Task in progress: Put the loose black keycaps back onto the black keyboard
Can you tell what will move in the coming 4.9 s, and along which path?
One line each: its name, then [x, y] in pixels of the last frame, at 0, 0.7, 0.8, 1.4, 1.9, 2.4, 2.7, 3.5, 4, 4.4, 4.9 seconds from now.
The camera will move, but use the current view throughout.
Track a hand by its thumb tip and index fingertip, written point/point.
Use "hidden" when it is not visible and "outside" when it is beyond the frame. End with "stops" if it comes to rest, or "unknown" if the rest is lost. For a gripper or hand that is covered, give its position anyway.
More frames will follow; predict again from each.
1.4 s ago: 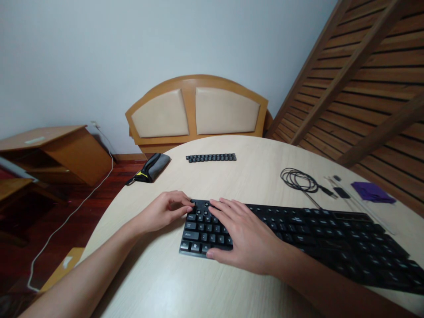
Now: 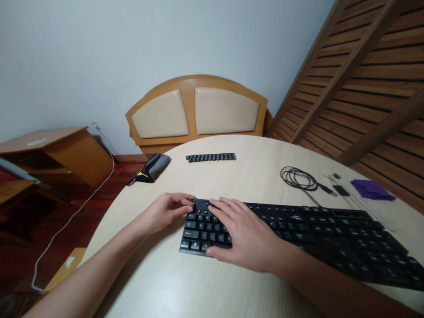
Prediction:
black keycap: [190, 160] [190, 160] [190, 160] [190, 160] [190, 160] [190, 160] [190, 160] [189, 161] [192, 181] [197, 200] [194, 205]
left hand: [193, 208]/[194, 213] [193, 208]/[195, 212] [193, 208]/[195, 212] [192, 207]/[194, 211] [193, 208]/[194, 212] [194, 200]/[195, 205] [190, 187]/[190, 186] [191, 163]/[190, 159] [191, 180]/[192, 178] [200, 201]/[203, 199] [199, 208]/[202, 205]
right hand: [207, 253]/[207, 208] [207, 253]/[208, 208] [207, 253]/[208, 208] [207, 254]/[207, 208] [207, 253]/[208, 207] [207, 252]/[207, 208] [206, 253]/[207, 208] [206, 255]/[208, 209] [207, 252]/[208, 208] [208, 254]/[208, 208] [235, 261]/[224, 207]

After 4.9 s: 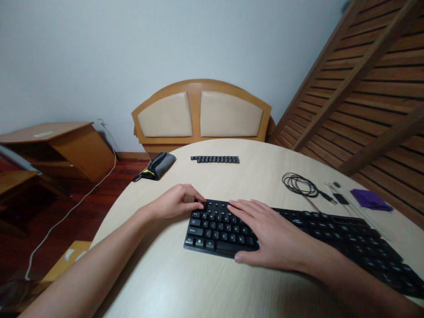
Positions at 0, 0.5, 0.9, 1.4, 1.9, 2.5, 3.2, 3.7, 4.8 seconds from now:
right hand: [237, 260]/[228, 208] [237, 257]/[228, 210] [236, 258]/[229, 211] [236, 255]/[229, 211] [238, 245]/[228, 211] [237, 245]/[228, 211] unknown

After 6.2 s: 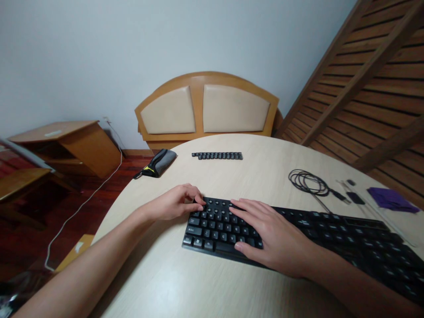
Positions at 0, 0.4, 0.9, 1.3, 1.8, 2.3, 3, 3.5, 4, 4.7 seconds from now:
black keycap: [200, 158] [200, 158] [200, 158] [200, 158] [200, 158] [200, 157] [205, 181] [206, 204] [208, 207] [209, 208]
left hand: [204, 207]/[203, 209] [203, 208]/[201, 210] [203, 208]/[204, 208] [204, 203]/[203, 206] [201, 172]/[201, 172] [198, 161]/[200, 154] [204, 182]/[205, 180] [207, 206]/[210, 204] [209, 210]/[212, 207] [208, 209]/[212, 210]

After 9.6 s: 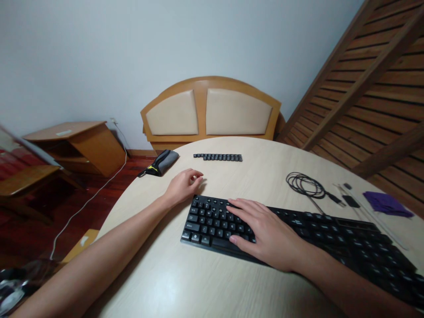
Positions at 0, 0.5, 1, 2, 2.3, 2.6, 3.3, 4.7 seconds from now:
black keycap: [205, 159] [204, 159] [201, 163] [213, 203] stops
left hand: [202, 178]/[202, 177] [203, 163]/[204, 155] [201, 165]/[201, 164] [214, 205]/[217, 204] [214, 207]/[217, 204] [212, 207]/[217, 206] [211, 205]/[218, 204] [211, 208]/[221, 208]

